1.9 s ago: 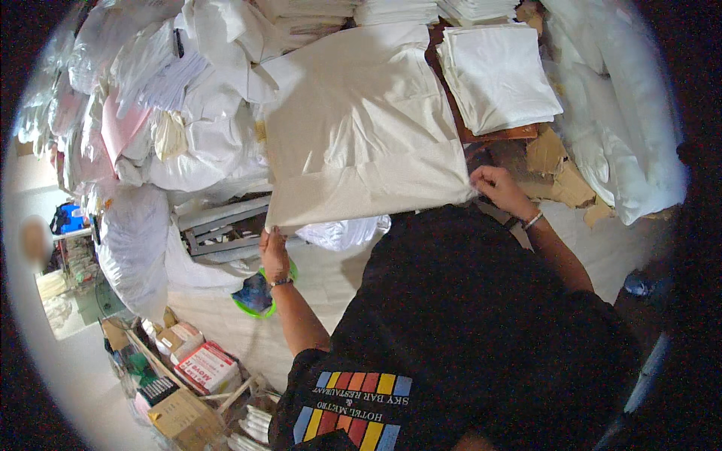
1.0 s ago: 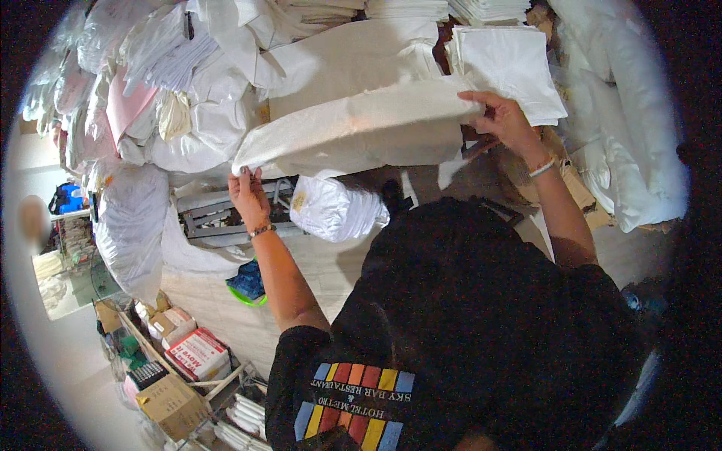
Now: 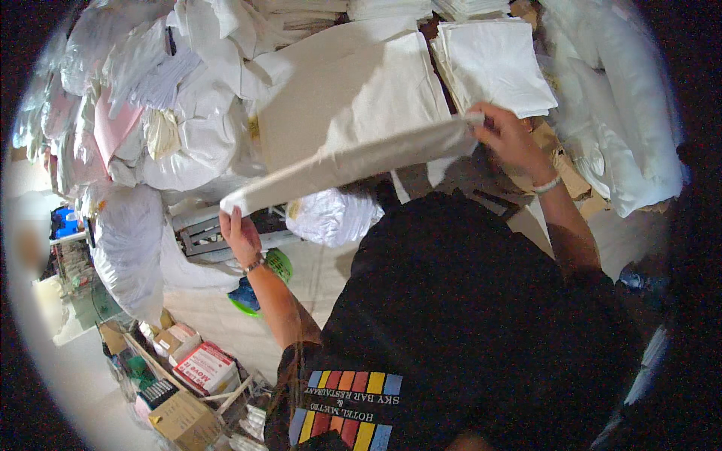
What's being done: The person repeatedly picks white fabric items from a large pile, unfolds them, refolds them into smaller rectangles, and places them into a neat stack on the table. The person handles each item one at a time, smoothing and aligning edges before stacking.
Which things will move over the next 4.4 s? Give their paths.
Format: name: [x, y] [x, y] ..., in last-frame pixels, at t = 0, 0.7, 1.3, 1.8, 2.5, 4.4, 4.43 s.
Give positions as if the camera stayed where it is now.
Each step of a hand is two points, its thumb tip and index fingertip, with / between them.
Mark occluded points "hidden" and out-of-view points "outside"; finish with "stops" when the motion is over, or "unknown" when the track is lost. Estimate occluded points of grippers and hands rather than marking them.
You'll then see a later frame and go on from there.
white pillowcase: [355, 138] [358, 105] [354, 103] [349, 105] [344, 116] [390, 101] [391, 100]
left hand: [235, 208]/[230, 200] [264, 115]/[250, 98] [307, 174]/[305, 143] [272, 164]/[276, 146] [234, 142]/[235, 139] [349, 68]/[344, 61] [352, 67]/[345, 59]
right hand: [473, 129]/[469, 119] [425, 43]/[430, 35] [398, 149]/[383, 132] [436, 103]/[426, 87] [403, 33]/[408, 23] [429, 118]/[433, 130] [431, 116]/[434, 128]

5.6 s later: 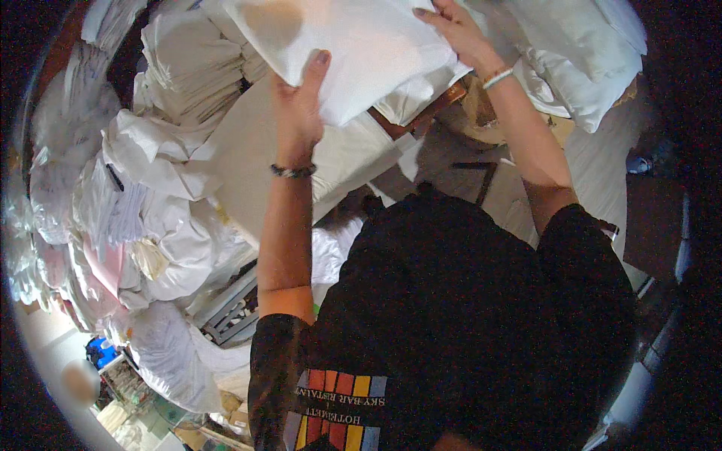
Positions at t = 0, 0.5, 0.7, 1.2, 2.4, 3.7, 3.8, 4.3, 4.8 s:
white pillowcase: [350, 47] [388, 48] [394, 54] stops
white pillowcase: [259, 163] [259, 163] [259, 163] [259, 163] [259, 163] [292, 177] [289, 181] [281, 186] [267, 187]
left hand: [325, 61]/[311, 48] [392, 102]/[342, 74] [397, 106]/[347, 81] [416, 94]/[377, 57] [289, 247]/[277, 243] [295, 265]/[299, 266] [295, 263]/[296, 264] [336, 191]/[327, 181] [327, 203]/[318, 181]
right hand: [416, 18]/outside [446, 22]/[439, 2] [452, 33]/[437, 15] [404, 53]/[392, 29] [395, 161]/[400, 155] [404, 174]/[401, 171] [399, 170]/[394, 170] [362, 169]/[352, 168] [331, 205]/[319, 205]

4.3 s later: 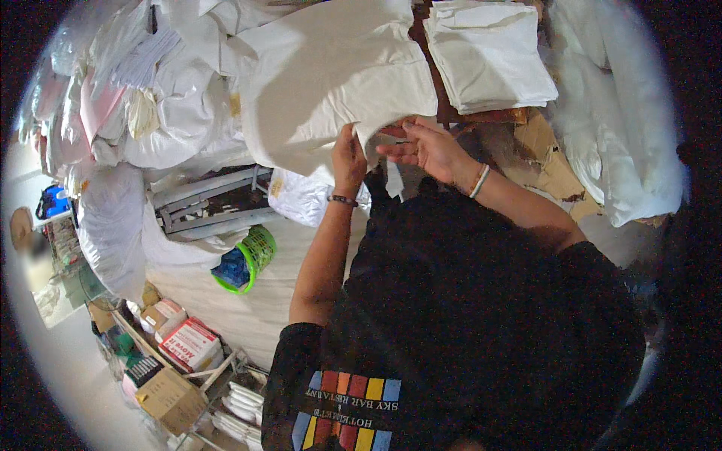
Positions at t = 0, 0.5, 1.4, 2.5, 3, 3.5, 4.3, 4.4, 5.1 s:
white pillowcase: [338, 90] [332, 80] [323, 126] [329, 85] [329, 88] [334, 104] [340, 130] [338, 121] [336, 89]
left hand: [363, 136]/[359, 123] [354, 140]/[354, 117] [253, 201]/[245, 189] [254, 117]/[242, 106] [253, 162]/[252, 167] [234, 193]/[234, 189] [223, 235]/[223, 220] [219, 217]/[215, 205] [236, 92]/[233, 87]
right hand: [404, 128]/[394, 123] [360, 144]/[349, 137] [396, 198]/[394, 198] [428, 77]/[435, 79] [424, 155]/[429, 145] [452, 161]/[443, 137] [470, 180]/[462, 175] [463, 141]/[456, 132] [415, 18]/[414, 13]

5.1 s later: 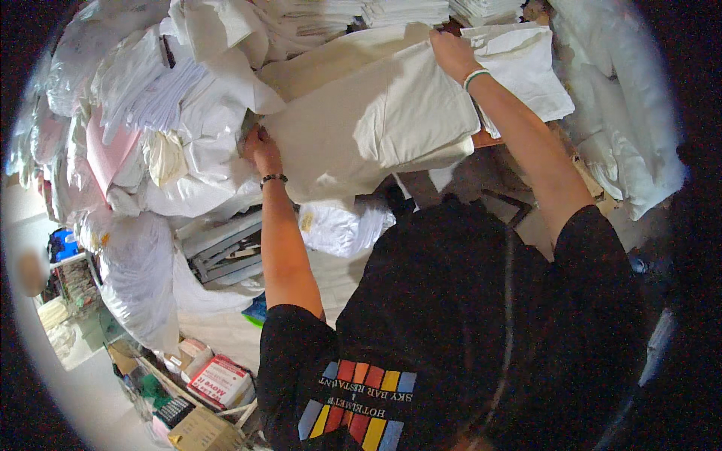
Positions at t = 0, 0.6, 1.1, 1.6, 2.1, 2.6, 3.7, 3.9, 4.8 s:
white pillowcase: [370, 122] [368, 120] [368, 120] [368, 120] [348, 93] [365, 126] [375, 126] [395, 122] [420, 125]
left hand: [261, 129]/[257, 124] [375, 129]/[359, 101] [311, 132]/[281, 118] [304, 198]/[307, 171] [229, 177]/[228, 175] [269, 168]/[268, 170] [343, 138]/[332, 122] [403, 101]/[385, 80] [380, 128]/[383, 110]
right hand: [440, 44]/[436, 39] [384, 124]/[371, 100] [411, 91]/[415, 59] [456, 143]/[441, 125] [476, 47]/[473, 32] [404, 46]/[393, 31] [405, 127]/[385, 135] [445, 97]/[428, 108] [476, 124]/[483, 112]

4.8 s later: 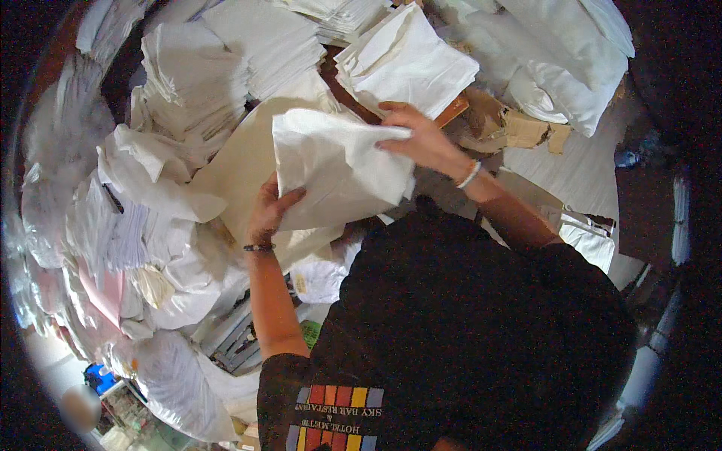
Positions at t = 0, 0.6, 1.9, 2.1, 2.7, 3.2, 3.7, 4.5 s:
white pillowcase: [338, 167] [404, 70] [391, 62] [386, 64] [392, 72] [403, 77] [423, 80] [415, 75]
stack of folded white linens: [404, 68] [404, 68] [404, 68] [404, 68] [410, 80] [413, 89] [426, 88] [410, 86]
left hand: [303, 189]/[301, 171] [395, 82]/[373, 60] [371, 75]/[357, 69] [367, 83]/[349, 71] [386, 97]/[337, 78] [387, 110]/[341, 94] [395, 69]/[393, 42] [393, 64]/[385, 35]
right hand: [383, 142]/[385, 126] outside [441, 38]/[432, 21] [435, 47]/[432, 32] [430, 57]/[446, 48] [445, 80]/[459, 90] [395, 133]/[395, 97] [390, 153]/[399, 124]

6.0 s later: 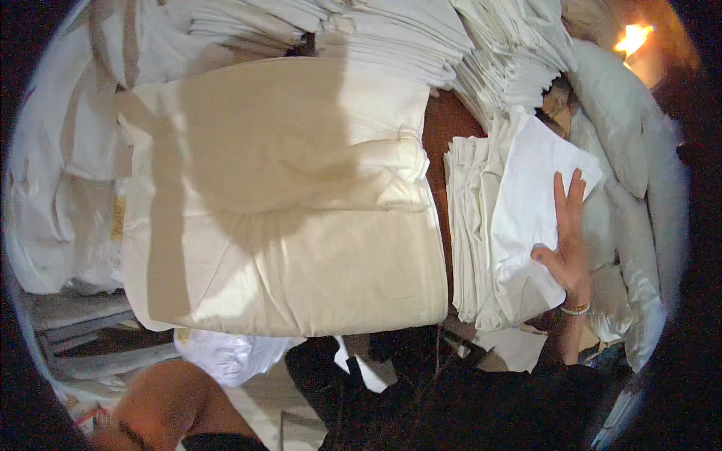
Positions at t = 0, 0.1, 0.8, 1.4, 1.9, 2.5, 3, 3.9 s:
cream pillowcase: [288, 203] [288, 203] [288, 203] [288, 203] [282, 228] [275, 217] [278, 194] [273, 162]
right hand: [523, 255]/[561, 177] [524, 249]/[561, 175] [528, 212]/[553, 165] [400, 320]/[404, 307] [390, 359]/[382, 361] [367, 390]/[355, 386] [355, 319]/[352, 312] [312, 367]/[298, 355]

